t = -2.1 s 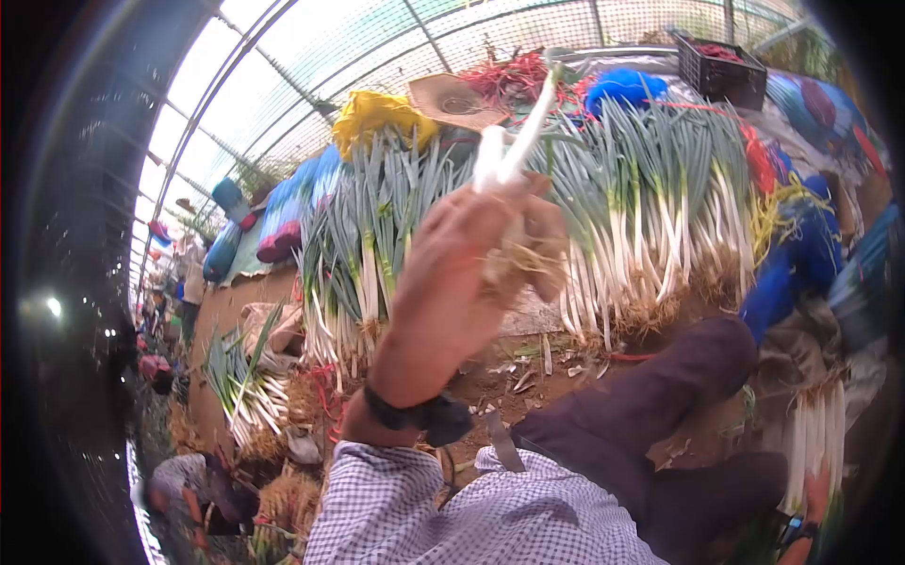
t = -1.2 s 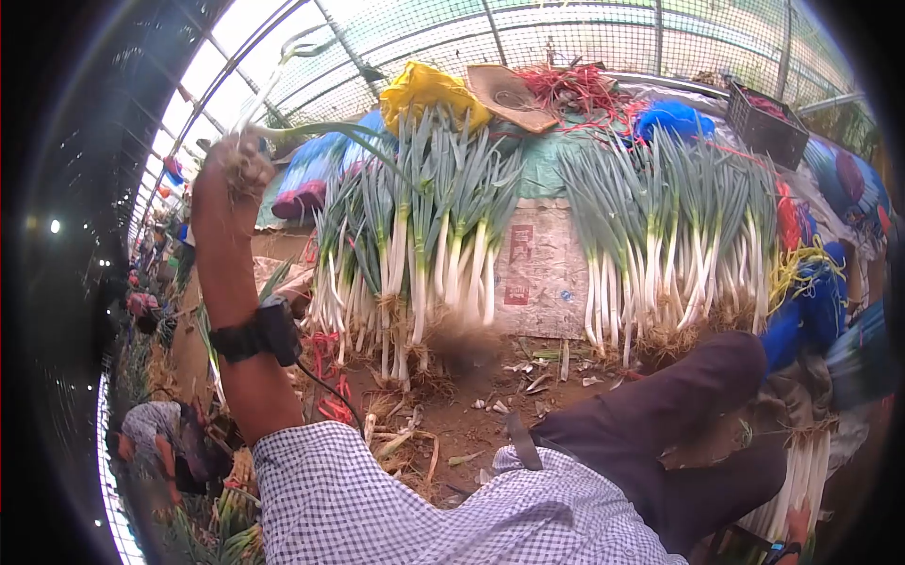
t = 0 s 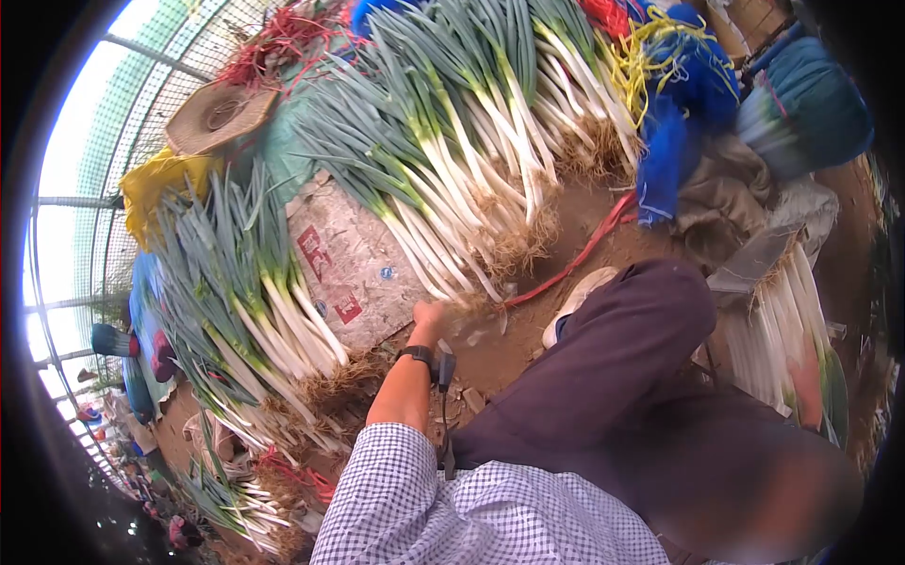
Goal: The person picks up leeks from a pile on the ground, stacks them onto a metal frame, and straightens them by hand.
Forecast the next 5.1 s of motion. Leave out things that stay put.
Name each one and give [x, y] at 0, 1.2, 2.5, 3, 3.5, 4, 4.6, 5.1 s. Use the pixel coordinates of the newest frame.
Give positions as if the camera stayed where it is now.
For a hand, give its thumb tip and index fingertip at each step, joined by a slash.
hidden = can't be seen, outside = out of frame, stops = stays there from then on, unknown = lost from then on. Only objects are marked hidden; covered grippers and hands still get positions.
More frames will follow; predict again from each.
slender leek: [400, 230] [377, 216] [397, 218] [361, 209] [298, 268] [131, 394] hidden hidden
left hand: [442, 302]/[437, 306] [401, 311]/[391, 299] [489, 268]/[493, 270] [377, 275]/[384, 266] [321, 376]/[308, 358] [165, 449]/[161, 443] [400, 315]/[397, 314] [428, 287]/[424, 286]

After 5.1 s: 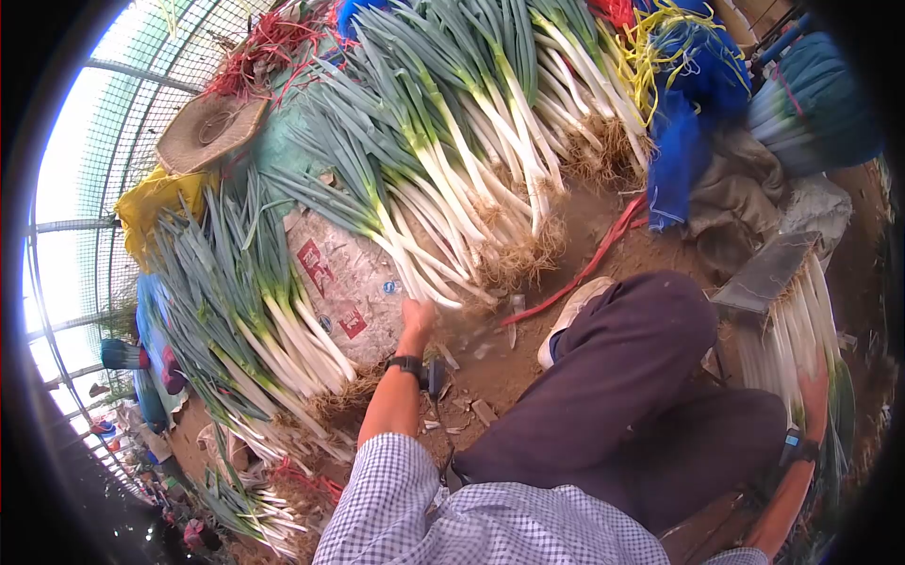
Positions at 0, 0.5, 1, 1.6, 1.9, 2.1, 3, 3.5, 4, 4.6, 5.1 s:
bunch of long leeks: [390, 233] [390, 233] [396, 235] [365, 243] [362, 255] [356, 249] [708, 218] [737, 185] hidden [822, 469] [833, 416]
left hand: [432, 302]/[428, 300] [456, 292]/[452, 293] [486, 291]/[481, 290] [418, 321]/[423, 320] [408, 368]/[415, 357] [416, 435]/[431, 419] outside/[573, 486] [613, 467]/[608, 430] [765, 501]/[789, 478] [806, 428]/[809, 416] [844, 385]/[852, 354]
right hand: [805, 372]/[819, 345] [805, 374]/[819, 346] [805, 374]/[819, 346] [803, 369]/[819, 343] [854, 354]/[860, 329] [769, 362]/[755, 304] [715, 420]/[710, 311] [802, 394]/[802, 333] unknown

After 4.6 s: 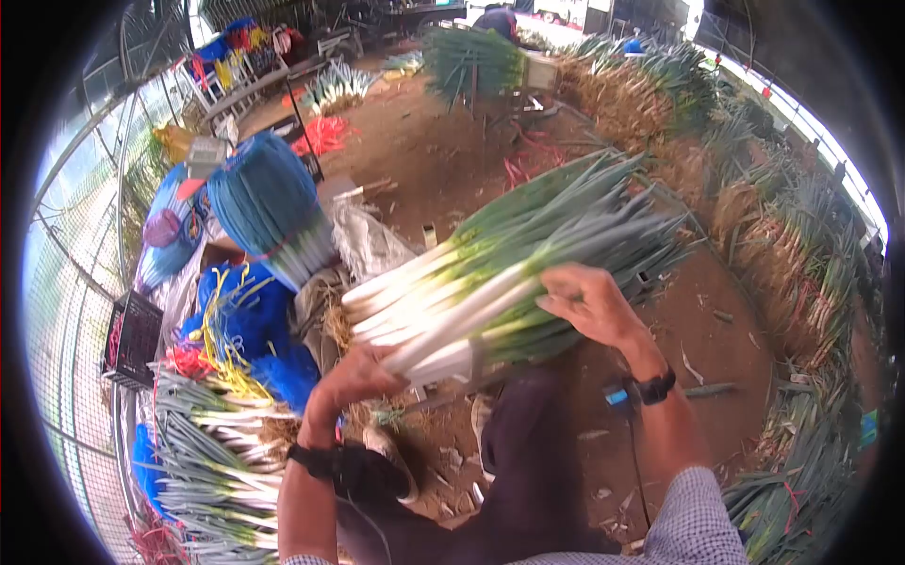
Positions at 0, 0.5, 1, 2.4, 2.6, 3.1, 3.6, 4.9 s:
bunch of long leeks: [520, 280] [444, 285] [440, 288] [435, 275] [440, 276] [459, 263] [465, 266] [452, 284]
left hand: [403, 385]/[410, 365] [355, 343]/[337, 330] [365, 314]/[388, 294] [420, 311]/[422, 297] [420, 311]/[420, 297] [397, 290]/[392, 292] [402, 296]/[395, 307] outside
right hand: [540, 303]/[545, 284] [445, 300]/[442, 280] [423, 297]/[434, 292] [430, 279]/[425, 267] [433, 281]/[435, 274] [453, 261]/[468, 258] [474, 259]/[486, 256] [454, 219]/[453, 210]

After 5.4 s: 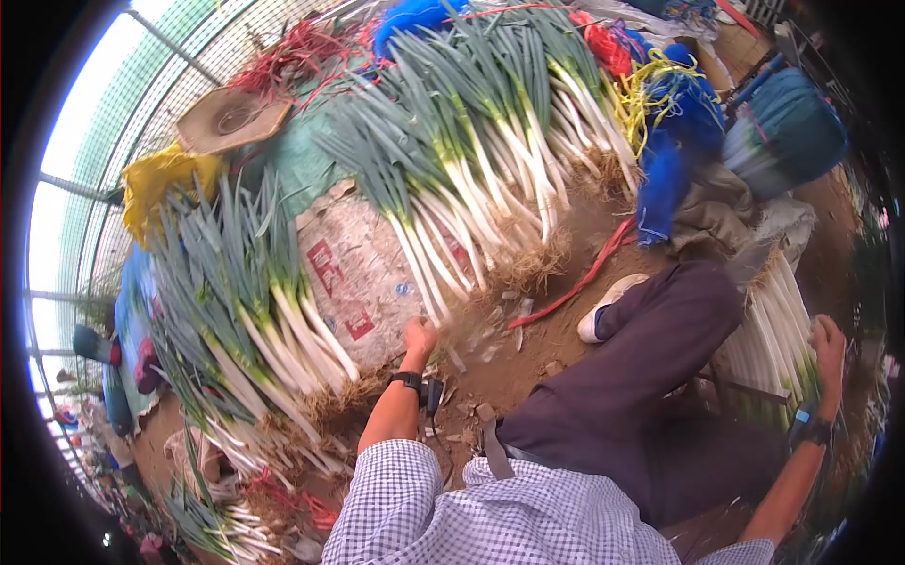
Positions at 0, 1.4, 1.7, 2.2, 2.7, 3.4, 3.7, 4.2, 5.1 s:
single long leek: hidden [439, 180] [439, 189] [442, 184] [649, 64] [864, 330] [882, 290] [504, 63] [504, 126]
left hand: [432, 323]/[429, 324] [497, 231]/[482, 236] [474, 263]/[477, 260] [497, 238]/[497, 244] [650, 223]/[643, 215] [760, 324]/[771, 299] [786, 323]/[794, 295] [552, 178]/[548, 185] [555, 199]/[534, 193]
right hand: [818, 327]/[817, 320] [788, 395]/[788, 389] [783, 378]/[784, 373] [778, 366]/[778, 361] [804, 339]/[805, 328] [835, 333]/[832, 304] [828, 301]/[823, 268] [765, 298]/[768, 278] [744, 332]/[753, 311]

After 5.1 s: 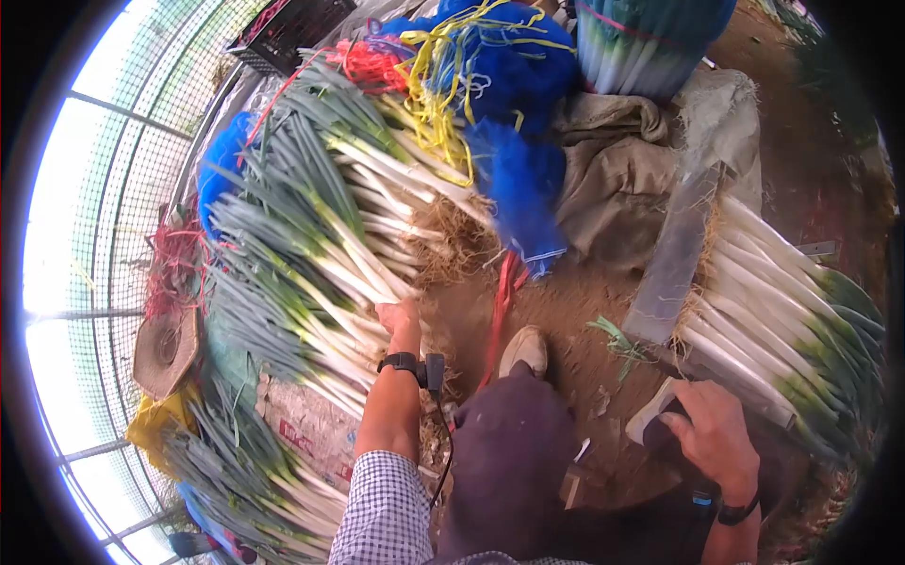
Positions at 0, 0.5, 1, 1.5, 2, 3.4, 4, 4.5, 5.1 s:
bunch of thick leeks: [346, 240] [323, 275] [328, 245] [337, 246] [339, 244] [340, 266] [338, 244] [277, 406] [346, 531]
left hand: [409, 299]/[389, 305] [350, 336]/[359, 326] [356, 338]/[358, 339] [400, 295]/[404, 294] [391, 273]/[384, 281] [412, 317]/[411, 315] [404, 294]/[408, 298] [351, 531]/[371, 507] outside
right hand: [670, 423]/[680, 387] [659, 427]/[666, 393] [657, 421]/[664, 390] [656, 422]/[663, 388] [653, 418]/[657, 384] [646, 424]/[653, 395] [662, 427]/[670, 397] [463, 521]/[457, 472] outside/[276, 539]

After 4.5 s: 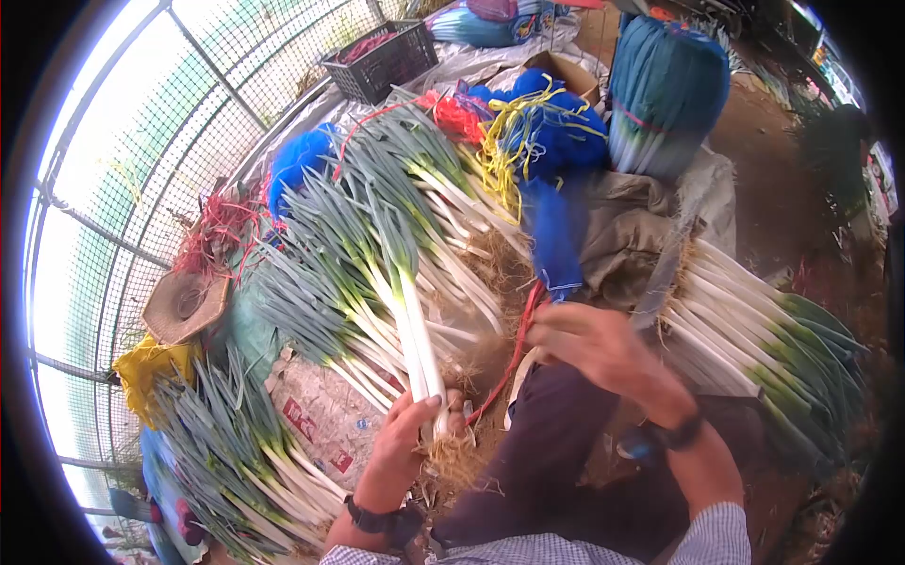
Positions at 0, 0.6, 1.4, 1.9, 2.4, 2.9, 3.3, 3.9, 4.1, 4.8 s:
bunch of thick leeks: [400, 290] [454, 360] [803, 322] [792, 316] [785, 297] stops
left hand: [431, 396]/[448, 384] outside [757, 287]/[748, 283] [728, 296]/[725, 292] [735, 268]/[742, 249] [732, 268]/[733, 256] [732, 268]/[724, 257] [734, 261]/[730, 253] [749, 273]/[750, 271] [745, 266]/[742, 258]
right hand: [544, 348]/[537, 325] [512, 263]/[482, 265] [836, 357]/[828, 356] [806, 330]/[806, 315] [800, 305]/[804, 298] [798, 312]/[797, 300] [793, 310]/[794, 294] [795, 304]/[795, 295] stops

